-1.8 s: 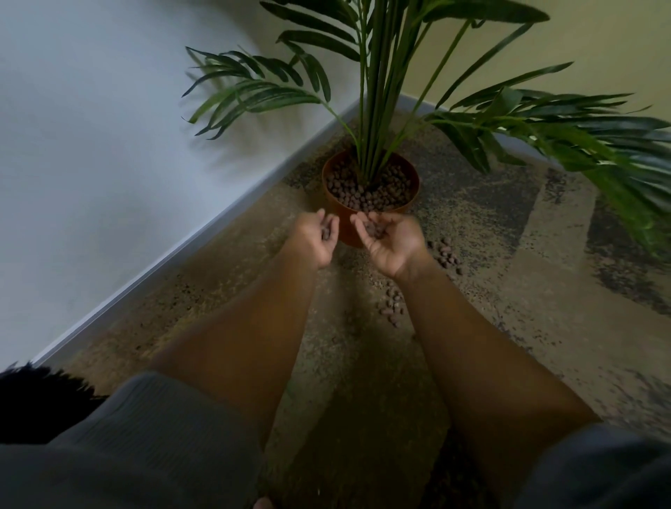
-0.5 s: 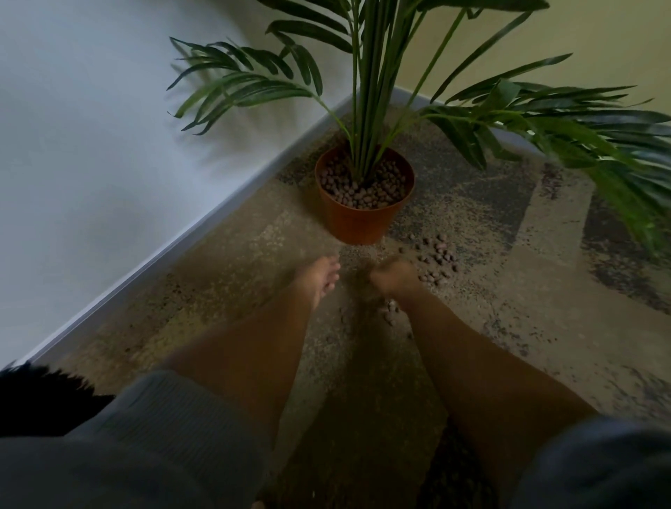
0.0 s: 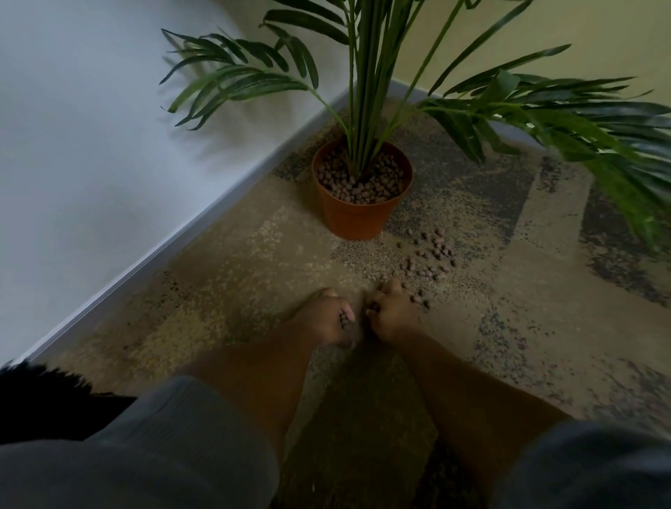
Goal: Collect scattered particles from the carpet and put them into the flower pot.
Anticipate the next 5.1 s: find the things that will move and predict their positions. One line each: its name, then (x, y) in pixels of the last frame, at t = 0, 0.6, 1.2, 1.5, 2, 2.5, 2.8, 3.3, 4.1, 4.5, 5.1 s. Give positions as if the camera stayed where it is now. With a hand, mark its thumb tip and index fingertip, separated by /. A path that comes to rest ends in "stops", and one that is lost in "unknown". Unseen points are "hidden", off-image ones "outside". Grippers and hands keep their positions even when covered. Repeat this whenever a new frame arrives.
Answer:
handful of brown clay pebbles: (344, 319) (339, 326) (328, 301) (323, 291) (319, 222) hidden hidden hidden hidden hidden hidden
handful of brown clay pebbles: (374, 307) (372, 306) (386, 299) (387, 295) (379, 231) (387, 183) hidden hidden hidden hidden hidden
left hand: (355, 349)/(353, 323) (344, 337)/(350, 331) (336, 296)/(345, 288) (328, 272)/(337, 279) (311, 211)/(324, 203) (331, 154)/(344, 164) (318, 185)/(324, 178) (358, 252)/(361, 242) (394, 297)/(394, 274) (383, 308)/(389, 301) (379, 337)/(381, 319)
right hand: (370, 306)/(370, 295) (375, 304)/(372, 296) (385, 297)/(390, 292) (375, 280)/(381, 282) (384, 218)/(366, 215) (393, 162)/(368, 158) (396, 180)/(377, 181) (395, 258)/(388, 258) (413, 296)/(412, 290) (390, 323)/(402, 303) (397, 323)/(395, 306)

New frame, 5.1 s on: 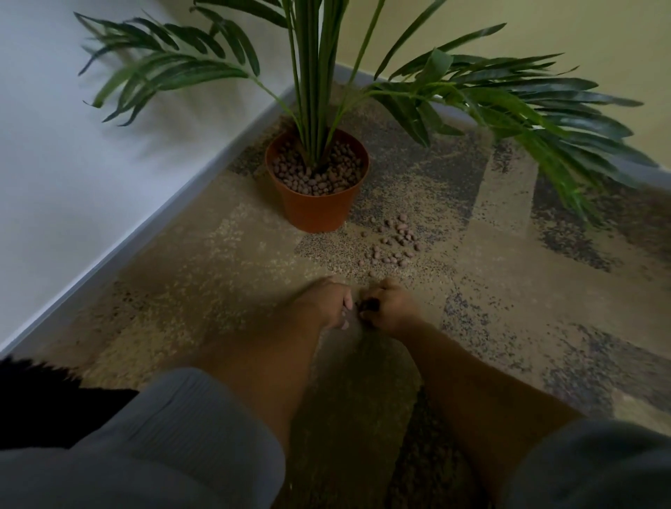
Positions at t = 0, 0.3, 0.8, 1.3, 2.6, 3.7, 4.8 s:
handful of brown clay pebbles: (345, 316) (338, 312) (326, 306) (314, 299) (298, 178) hidden hidden
handful of brown clay pebbles: (368, 305) (358, 307) (336, 310) (359, 301) (337, 180) hidden hidden
left hand: (347, 328)/(349, 310) (335, 306)/(342, 309) (325, 308)/(331, 305) (321, 287)/(332, 287) (276, 168)/(298, 158) (344, 334)/(339, 328) (329, 338)/(342, 331)
right hand: (364, 312)/(362, 296) (355, 309)/(351, 295) (330, 308)/(328, 300) (351, 293)/(349, 286) (350, 166)/(328, 158) (340, 297)/(338, 299) (344, 310)/(339, 308)

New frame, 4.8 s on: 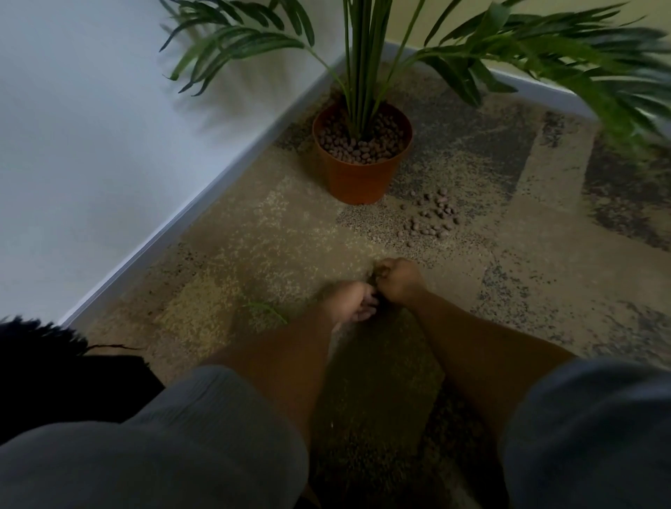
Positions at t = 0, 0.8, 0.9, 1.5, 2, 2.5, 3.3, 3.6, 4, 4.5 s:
handful of brown clay pebbles: (376, 275) (372, 252) (379, 232) (390, 142) hidden hidden hidden hidden hidden hidden
left hand: (369, 299)/(381, 295) (333, 251)/(337, 247) (329, 232)/(335, 227) (336, 126)/(352, 125) (377, 159)/(384, 157) (404, 223)/(401, 202) (411, 224)/(406, 217) (404, 234)/(411, 217) (403, 238)/(409, 226) (407, 237)/(416, 224)
right hand: (383, 275)/(378, 274) (366, 242)/(360, 241) (376, 220)/(371, 216) (394, 123)/(372, 127) (421, 168)/(409, 163) (420, 222)/(424, 223) (410, 234)/(412, 226) (402, 242)/(413, 223) (404, 247)/(411, 235) (406, 243)/(413, 233)

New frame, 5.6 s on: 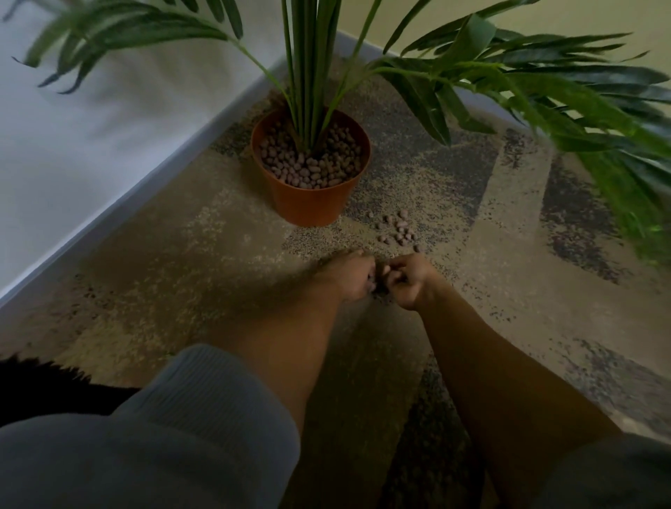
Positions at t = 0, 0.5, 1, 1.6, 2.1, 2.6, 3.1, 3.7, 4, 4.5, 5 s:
handful of brown clay pebbles: (382, 277) (385, 282) (348, 235) (341, 158) hidden hidden hidden hidden hidden hidden hidden
handful of brown clay pebbles: (398, 230) (398, 230) (398, 230) (398, 230) (398, 230) (398, 230) (397, 222) (394, 239) (385, 258) (367, 281) (388, 279)
left hand: (372, 284)/(371, 275) (340, 264)/(344, 263) (245, 236)/(259, 221) (268, 134)/(285, 132) (321, 162)/(346, 166) (370, 239)/(374, 225) (385, 247)/(385, 201) (396, 249)/(392, 232) (376, 266)/(382, 255) (353, 279)/(362, 273) (308, 250)/(318, 253)
right hand: (389, 267)/(385, 263) (384, 271)/(377, 267) (352, 225)/(336, 217) (354, 143)/(321, 140) (390, 203)/(374, 192) (396, 245)/(393, 250) (397, 225)/(411, 208) (388, 256)/(398, 221) (380, 271)/(384, 242) (376, 283)/(373, 282) (382, 265)/(382, 266)

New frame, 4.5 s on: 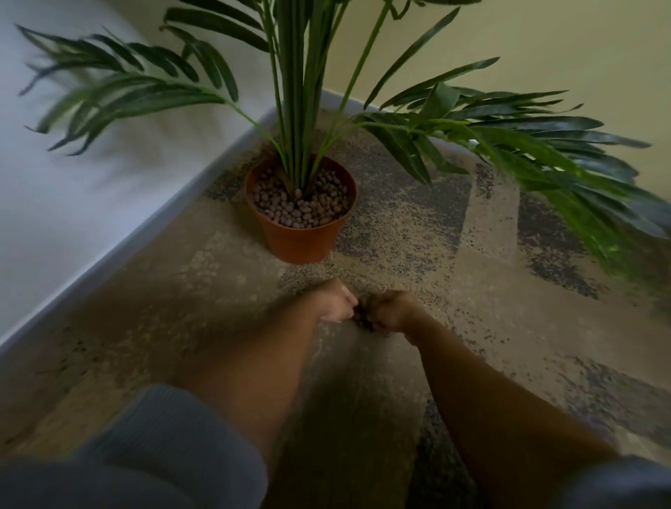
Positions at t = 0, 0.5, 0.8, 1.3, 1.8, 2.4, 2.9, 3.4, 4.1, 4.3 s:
handful of brown clay pebbles: (363, 314) (383, 311) (360, 275) (340, 206) (332, 196) hidden hidden hidden hidden hidden
handful of brown clay pebbles: hidden hidden (361, 317) (361, 317) (361, 317) (361, 317) (364, 308) (361, 322) (377, 293) (370, 286)
left hand: (349, 312)/(357, 306) (303, 286)/(313, 289) (263, 271)/(274, 256) (239, 203)/(256, 192) (260, 185)/(275, 184) (347, 236)/(361, 237) (348, 314)/(372, 286) (352, 319)/(358, 316) (285, 285)/(300, 280) (282, 292)/(295, 284)
right hand: (372, 315)/(368, 314) (377, 296)/(376, 297) (360, 267)/(346, 255) (352, 196)/(335, 186) (341, 190)/(329, 181) (369, 257)/(358, 250) (359, 328)/(358, 314) (362, 326)/(356, 320) (375, 280)/(365, 276) (366, 271)/(356, 268)

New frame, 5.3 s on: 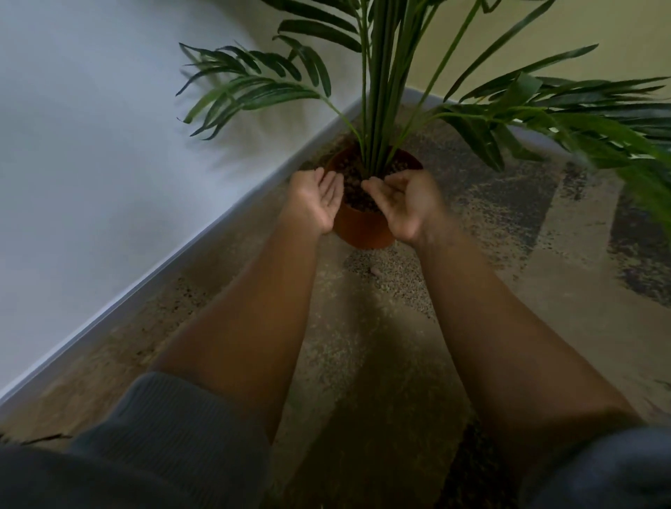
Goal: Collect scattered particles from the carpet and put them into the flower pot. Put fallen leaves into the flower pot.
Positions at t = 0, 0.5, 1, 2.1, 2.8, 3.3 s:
small narrow green leaf: hidden (285, 380) (286, 384) (294, 231) (342, 163) (345, 163)
right hand: (388, 181)/(375, 175) (364, 264)/(362, 260) (380, 270)/(386, 275) (417, 241)/(412, 238) (409, 163)/(411, 165) (383, 168)/(383, 169)

